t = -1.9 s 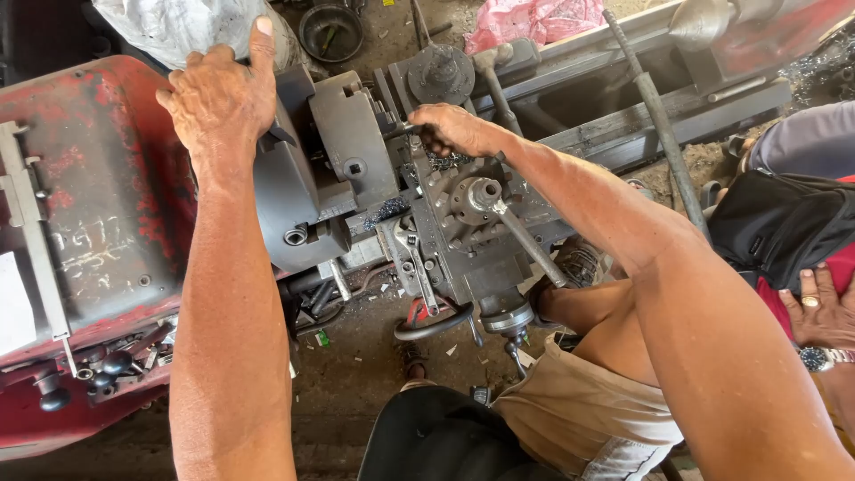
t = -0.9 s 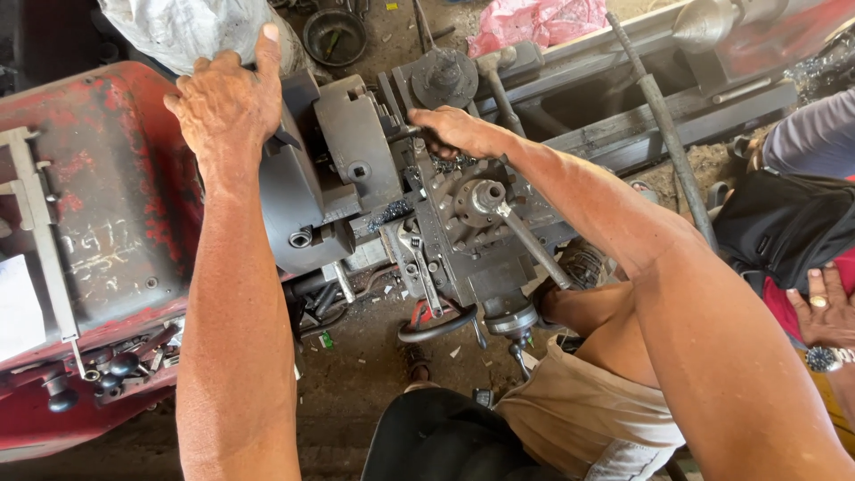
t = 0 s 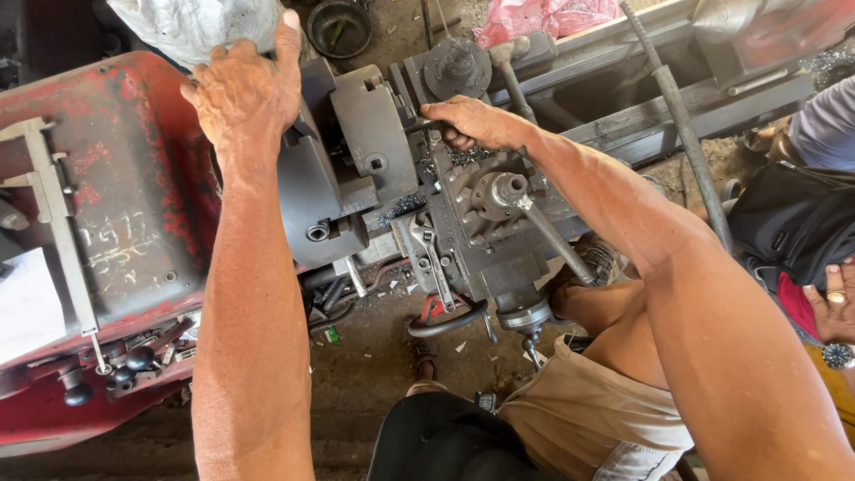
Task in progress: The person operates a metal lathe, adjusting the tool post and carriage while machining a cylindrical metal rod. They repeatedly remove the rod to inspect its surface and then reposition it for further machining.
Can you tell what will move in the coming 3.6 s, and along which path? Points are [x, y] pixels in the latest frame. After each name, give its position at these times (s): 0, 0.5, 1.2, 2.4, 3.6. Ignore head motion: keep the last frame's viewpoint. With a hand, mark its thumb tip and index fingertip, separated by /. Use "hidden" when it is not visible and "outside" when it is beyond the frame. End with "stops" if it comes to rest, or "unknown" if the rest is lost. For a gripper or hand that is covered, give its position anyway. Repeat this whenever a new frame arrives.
large round lathe chuck: [317, 178] [319, 176] [335, 158] [264, 174] [264, 174]
left hand: [291, 22]/[253, 58] [295, 19]/[257, 58] [294, 9]/[257, 42] [422, 360]/[411, 360] [388, 331]/[364, 340]
right hand: [424, 112]/[416, 116] [422, 97]/[433, 101] [634, 274]/[626, 286] [605, 234]/[585, 249] [539, 341]/[545, 352]

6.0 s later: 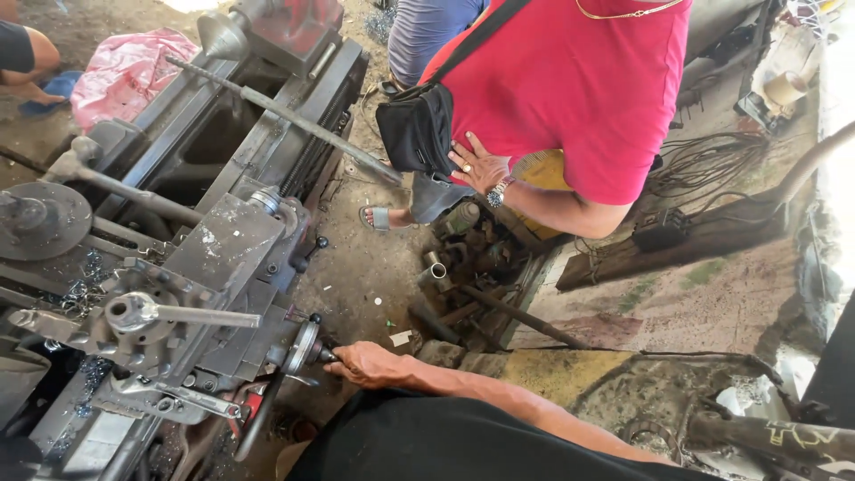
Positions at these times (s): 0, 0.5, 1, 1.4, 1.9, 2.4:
chuck key with rebar handle: [204, 75] [204, 75] [203, 70] [203, 65] [160, 51] [5, 72]
gray steel pipe: [321, 135] [321, 135] [321, 135] [296, 111] [281, 123] [207, 126]
large round lathe chuck: [16, 387] [16, 387] outside outside outside outside
right hand: [328, 365]/[341, 368] [337, 362]/[355, 357] [335, 162]/[350, 151] [325, 148]/[343, 145] [314, 170]/[317, 161] [281, 182]/[317, 178]

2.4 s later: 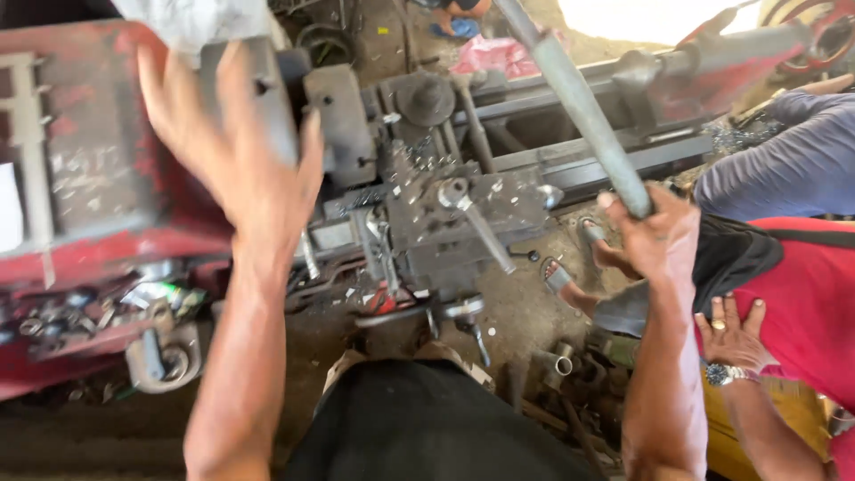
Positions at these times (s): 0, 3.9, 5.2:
chuck key with rebar handle: [516, 19] [308, 76] [284, 71]
gray steel pipe: [592, 127] hidden [540, 152]
left hand: [316, 107]/[231, 40] [249, 156]/[244, 157] [453, 79]/[407, 57]

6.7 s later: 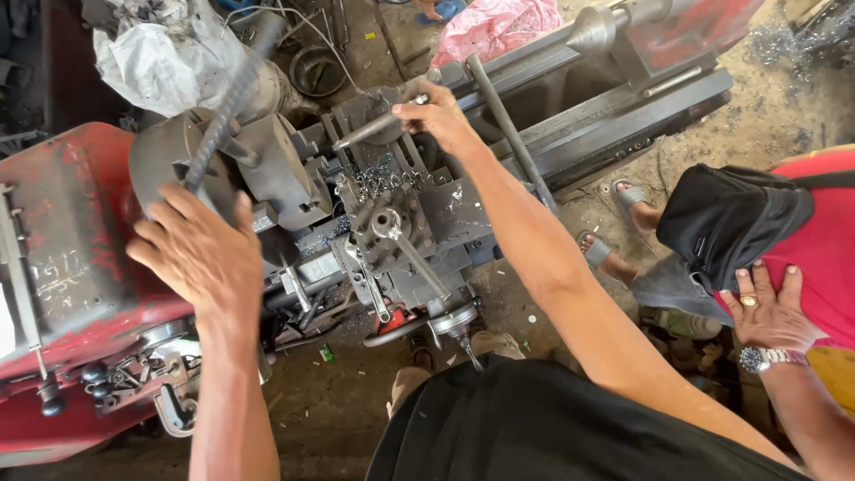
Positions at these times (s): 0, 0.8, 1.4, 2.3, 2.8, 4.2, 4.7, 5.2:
short steel rod with machined end: [378, 124] [287, 296] [200, 264] [378, 328] [354, 367] [360, 360] [367, 365] [371, 333]
chuck key with rebar handle: [230, 104] [224, 165] stops
left hand: [247, 191]/[178, 199] [305, 327]/[316, 329] [215, 288]/[246, 300] [382, 343]/[370, 325] [337, 373]/[359, 403] [348, 377]/[354, 387] [352, 378]/[359, 394] [356, 368]/[372, 384]
right hand: [392, 111]/[400, 108] [344, 340]/[336, 280] [368, 276]/[371, 272] [367, 294]/[416, 303] [375, 342]/[361, 333] [388, 347]/[390, 338] [398, 364]/[386, 341] [393, 349]/[377, 299]

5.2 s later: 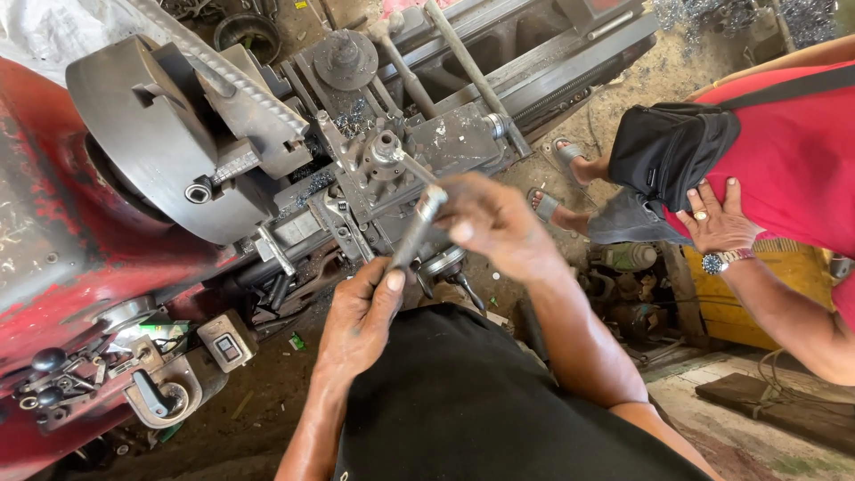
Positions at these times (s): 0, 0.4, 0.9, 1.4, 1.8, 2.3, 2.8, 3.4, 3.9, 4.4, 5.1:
short steel rod with machined end: [412, 237] [435, 242] [425, 266] [425, 277] [413, 279] [423, 262] [428, 260] [425, 257] [418, 261] [417, 266] [416, 279]
left hand: [397, 277]/[412, 295] [382, 262]/[379, 230] [401, 261]/[406, 251] [412, 262]/[415, 259] [394, 275]/[399, 259] [379, 267]/[382, 240] [393, 257]/[394, 246] [393, 258]/[391, 250] [399, 276]/[388, 242] [400, 287]/[396, 252] [393, 268]/[391, 279]
right hand: [449, 234]/[422, 192] [443, 247]/[432, 262] [436, 285]/[436, 263] [434, 281]/[433, 281] [426, 284]/[427, 283] [439, 271]/[443, 264] [446, 267]/[450, 259] [439, 266]/[445, 259] [433, 268]/[439, 260] [434, 274]/[441, 264] [448, 292]/[435, 272]

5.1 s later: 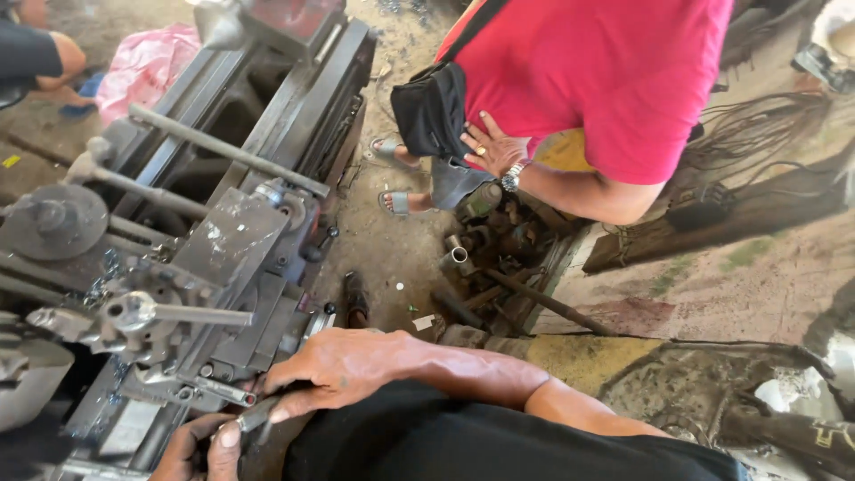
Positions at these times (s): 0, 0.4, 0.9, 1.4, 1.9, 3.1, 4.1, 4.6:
short steel rod with machined end: [256, 416] [256, 418] [268, 429] [292, 438] [216, 397] outside [212, 440] [252, 426]
left hand: [228, 420]/[241, 426] [223, 420]/[241, 418] [240, 432]/[253, 466] unknown
right hand: [284, 417]/[267, 399] [282, 427]/[260, 397] [290, 437]/[271, 415] [315, 435]/[280, 428] [214, 413]/[214, 411] [198, 442]/[191, 428] [184, 418]/[247, 389] [217, 402]/[280, 373]

